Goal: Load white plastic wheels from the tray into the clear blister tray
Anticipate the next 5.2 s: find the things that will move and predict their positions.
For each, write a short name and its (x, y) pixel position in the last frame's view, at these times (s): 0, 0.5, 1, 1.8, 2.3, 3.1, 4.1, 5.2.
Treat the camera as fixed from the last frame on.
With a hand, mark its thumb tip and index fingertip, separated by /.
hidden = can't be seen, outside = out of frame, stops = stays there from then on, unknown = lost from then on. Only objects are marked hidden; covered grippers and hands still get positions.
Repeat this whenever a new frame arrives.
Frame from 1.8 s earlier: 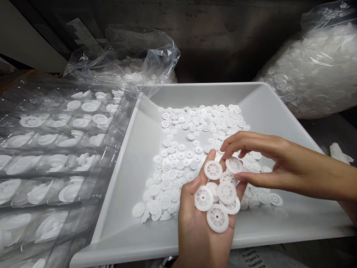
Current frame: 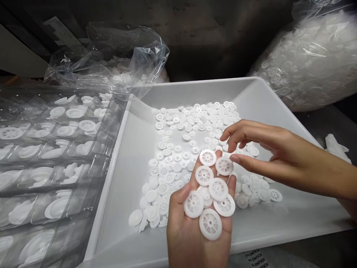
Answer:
left hand: (190, 175)/(196, 154) (190, 179)/(197, 153) (190, 179)/(194, 158) (181, 174)/(194, 153) (219, 188)/(198, 161) (185, 178)/(196, 158) (184, 177)/(197, 152) (189, 177)/(200, 155)
right hand: (232, 163)/(231, 157) (242, 206)/(237, 218) (246, 198)/(228, 202) (235, 181)/(238, 178) (230, 191)/(247, 206) (241, 181)/(241, 188) (242, 217)/(267, 240) (243, 237)/(237, 238)

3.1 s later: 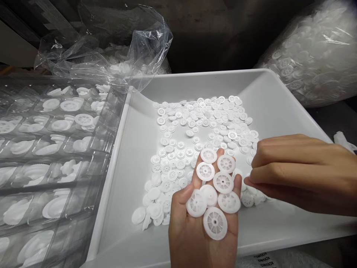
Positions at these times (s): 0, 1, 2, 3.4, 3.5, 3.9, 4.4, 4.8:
handful of white plastic wheels: (215, 191) (215, 190) (216, 188) (230, 193) (230, 195) (230, 195) (230, 195) (225, 198)
left hand: (190, 177)/(203, 156) (190, 176)/(204, 149) (195, 176)/(206, 153) (201, 177)/(224, 151) (203, 178)/(225, 150) (202, 177)/(223, 150) (205, 182)/(225, 149) (205, 183)/(223, 149)
right hand: (254, 182)/(253, 189) (256, 222)/(283, 246) (261, 245)/(250, 244) (255, 246)/(224, 228) (252, 242)/(224, 228) (251, 244)/(223, 226) (246, 244)/(236, 246) (237, 215)/(221, 207)

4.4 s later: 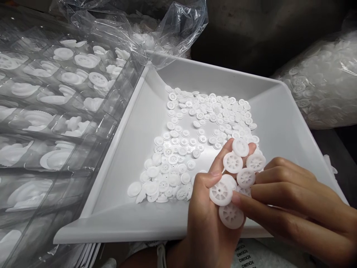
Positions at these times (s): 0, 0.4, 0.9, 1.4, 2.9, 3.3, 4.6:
handful of white plastic wheels: (235, 179) (230, 182) (227, 180) (229, 180) (224, 174) (225, 177) (276, 177)
left hand: (215, 163)/(235, 140) (214, 164)/(233, 140) (214, 164)/(226, 141) (210, 165)/(222, 140) (209, 156)/(216, 134) (204, 153)/(219, 136) unknown
right hand: (255, 213)/(239, 219) (241, 196)/(229, 185) (247, 196)/(236, 196) unknown

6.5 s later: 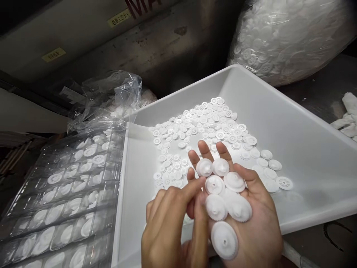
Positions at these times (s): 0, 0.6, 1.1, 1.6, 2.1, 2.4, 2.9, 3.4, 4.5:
handful of white plastic wheels: (224, 199) (225, 203) (224, 205) (220, 201) (214, 202) (212, 206) (217, 197) (212, 206) (210, 212)
white plastic wheel: (215, 185) (209, 189) (166, 209) (88, 93) hidden hidden hidden hidden hidden
small bunch of white plastic wheels: hidden hidden hidden hidden hidden hidden (198, 213) (197, 211) (188, 205)
right hand: (234, 162)/(225, 147) (229, 164)/(217, 148) (230, 162)/(218, 148) (223, 163)/(210, 151) (220, 164)/(210, 157) (221, 163)/(213, 166) (224, 176)/(221, 169) (212, 173)/(216, 174) (203, 185)/(206, 194)

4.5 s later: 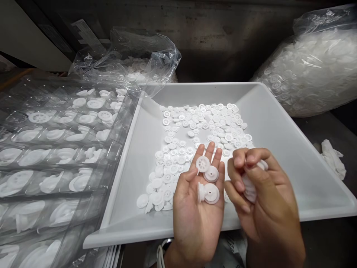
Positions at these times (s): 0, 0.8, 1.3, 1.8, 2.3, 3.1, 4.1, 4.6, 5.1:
handful of white plastic wheels: (252, 182) (240, 145) (239, 184) (240, 150) (250, 159) hidden (243, 166) (233, 170) (237, 168)
small bunch of white plastic wheels: (208, 181) (218, 186) (215, 179) (215, 177) (214, 177) (210, 180) (208, 178) (208, 178) (203, 179)
left hand: (197, 162)/(202, 146) (208, 162)/(221, 146) (200, 164)/(215, 149) (201, 156)/(212, 141) (197, 161)/(209, 147) (194, 163)/(209, 149) (194, 164)/(203, 151) (196, 163)/(204, 151) (190, 164)/(192, 159)
right hand: (246, 162)/(251, 168) (219, 147)/(218, 150) (212, 192)/(218, 197) (216, 164)/(212, 153) (222, 174)/(217, 162) (218, 199)/(212, 182) (220, 182)/(216, 169) (213, 182)/(213, 177) (214, 187)/(211, 175)

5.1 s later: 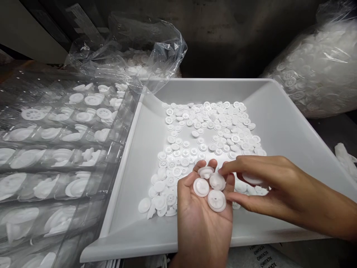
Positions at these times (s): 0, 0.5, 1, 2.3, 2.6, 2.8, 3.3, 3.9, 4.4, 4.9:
handful of white plastic wheels: (253, 179) (229, 195) (218, 192) (228, 165) (234, 180) (220, 190) (221, 179) (223, 182) (219, 180) (216, 180)
small bunch of white plastic wheels: (211, 186) (108, 126) (5, 67) hidden hidden hidden hidden hidden hidden hidden
right hand: (226, 199)/(222, 185) (212, 200)/(212, 209) (207, 192)/(215, 208) (225, 154)/(209, 151) (232, 193)/(209, 167) (222, 202)/(197, 184) (223, 179)/(213, 167) (237, 170)/(224, 176) (227, 175)/(227, 170) (228, 167)/(227, 167)

